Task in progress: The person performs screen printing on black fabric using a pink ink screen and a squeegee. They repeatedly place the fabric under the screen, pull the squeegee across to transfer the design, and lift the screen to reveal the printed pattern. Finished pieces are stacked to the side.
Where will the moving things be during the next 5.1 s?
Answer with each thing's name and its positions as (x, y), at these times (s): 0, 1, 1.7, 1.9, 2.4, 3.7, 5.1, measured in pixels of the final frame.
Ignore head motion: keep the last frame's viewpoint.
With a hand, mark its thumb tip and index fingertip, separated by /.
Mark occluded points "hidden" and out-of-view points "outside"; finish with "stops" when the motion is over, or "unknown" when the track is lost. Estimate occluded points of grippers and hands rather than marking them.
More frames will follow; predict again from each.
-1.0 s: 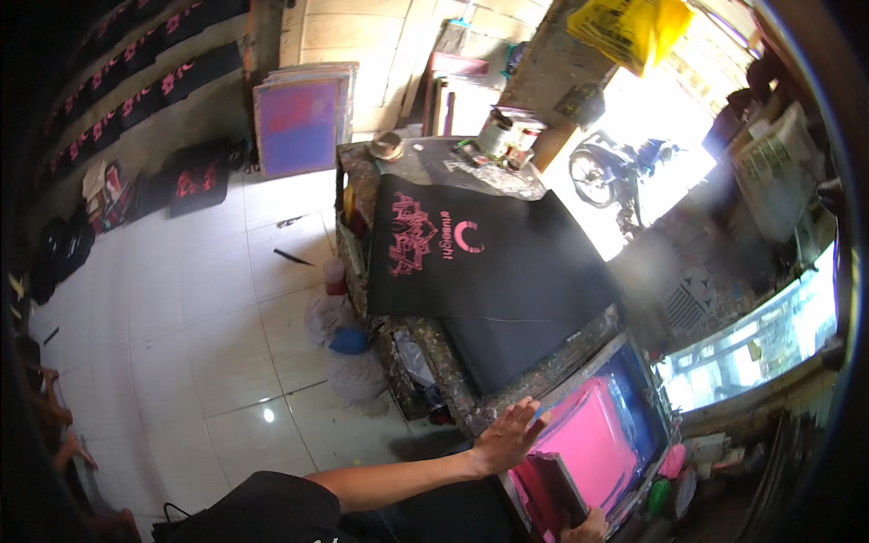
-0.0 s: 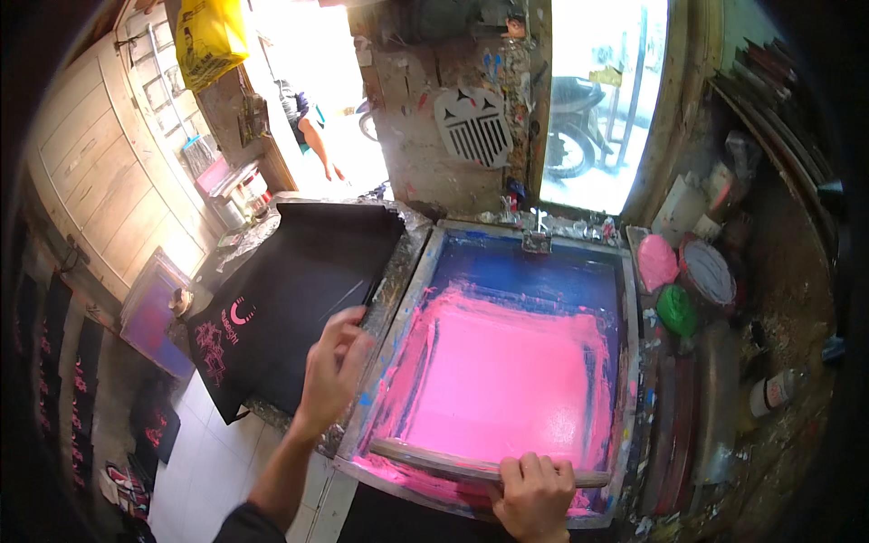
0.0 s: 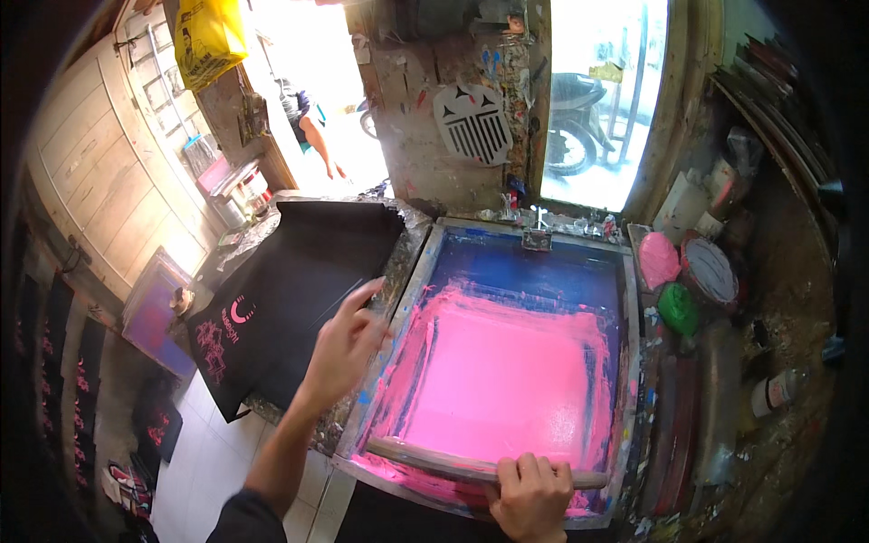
wooden squeegee: (486, 467) (487, 458) (512, 338) (511, 327) (498, 417) (469, 479) hidden
screen printing frame with pink ink: (502, 360) (502, 360) (502, 360) (502, 360) (502, 360) (502, 360) (559, 132)
black fabric sheet: (414, 520) (414, 520) (414, 520) (414, 520) (414, 520) (414, 520) (426, 389)
left hand: (380, 323)/(377, 289) (422, 453)/(405, 433) (454, 335)/(440, 311) (451, 327)/(441, 302) (430, 410)/(420, 386) (393, 482)/(352, 420) (268, 295)/(263, 288)
right hand: (489, 480)/(506, 471) (563, 465)/(574, 463) (576, 354)/(588, 347) (576, 339)/(585, 333) (577, 426)/(578, 422) (545, 505)/(557, 489) (637, 4)/outside

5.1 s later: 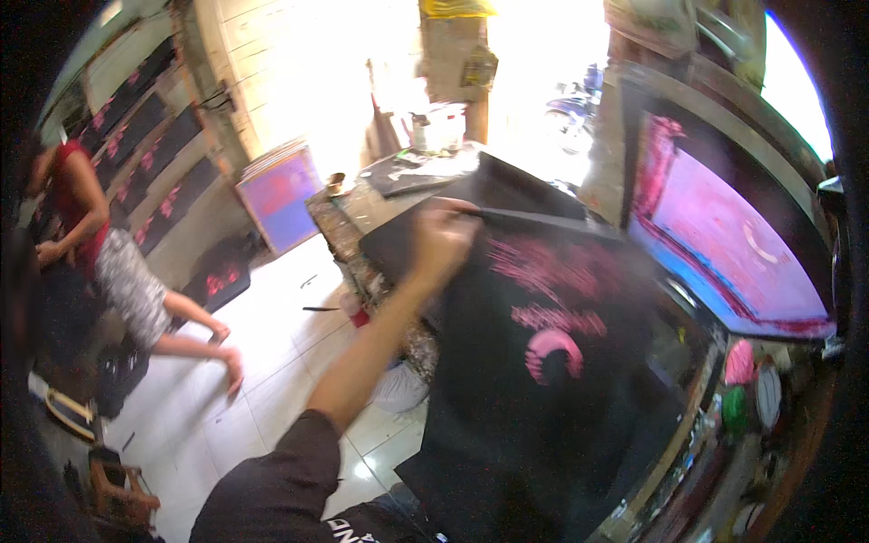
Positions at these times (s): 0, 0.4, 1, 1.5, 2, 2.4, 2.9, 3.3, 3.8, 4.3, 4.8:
wooden squeegee: hidden hidden hidden (571, 434) (565, 450) (635, 347) (619, 384) (574, 442) (620, 375) (629, 361) (585, 427)
screen printing frame with pink ink: (726, 224) (722, 223) (720, 244) (611, 375) stops
black fabric sheet: (543, 367) (472, 258) (456, 258) stops
left hand: (470, 223)/(468, 214) (388, 328)/(377, 295) (478, 467)/(514, 421) (506, 440)/(492, 449) (514, 417)/(514, 391) (598, 321)/(596, 297) (576, 355)/(575, 331) (521, 412)/(526, 392) (576, 347)/(582, 324) (589, 337)/(590, 309) (538, 404)/(542, 375)
right hand: (812, 176)/(801, 145) (797, 138)/(823, 184) (813, 186)/(826, 177) (607, 482)/(632, 473) (594, 486)/(620, 488) (659, 384)/(681, 379) (643, 425)/(660, 427) (616, 492)/(619, 493) (653, 421)/(663, 416) (659, 401)/(673, 397) (631, 479)/(639, 474)

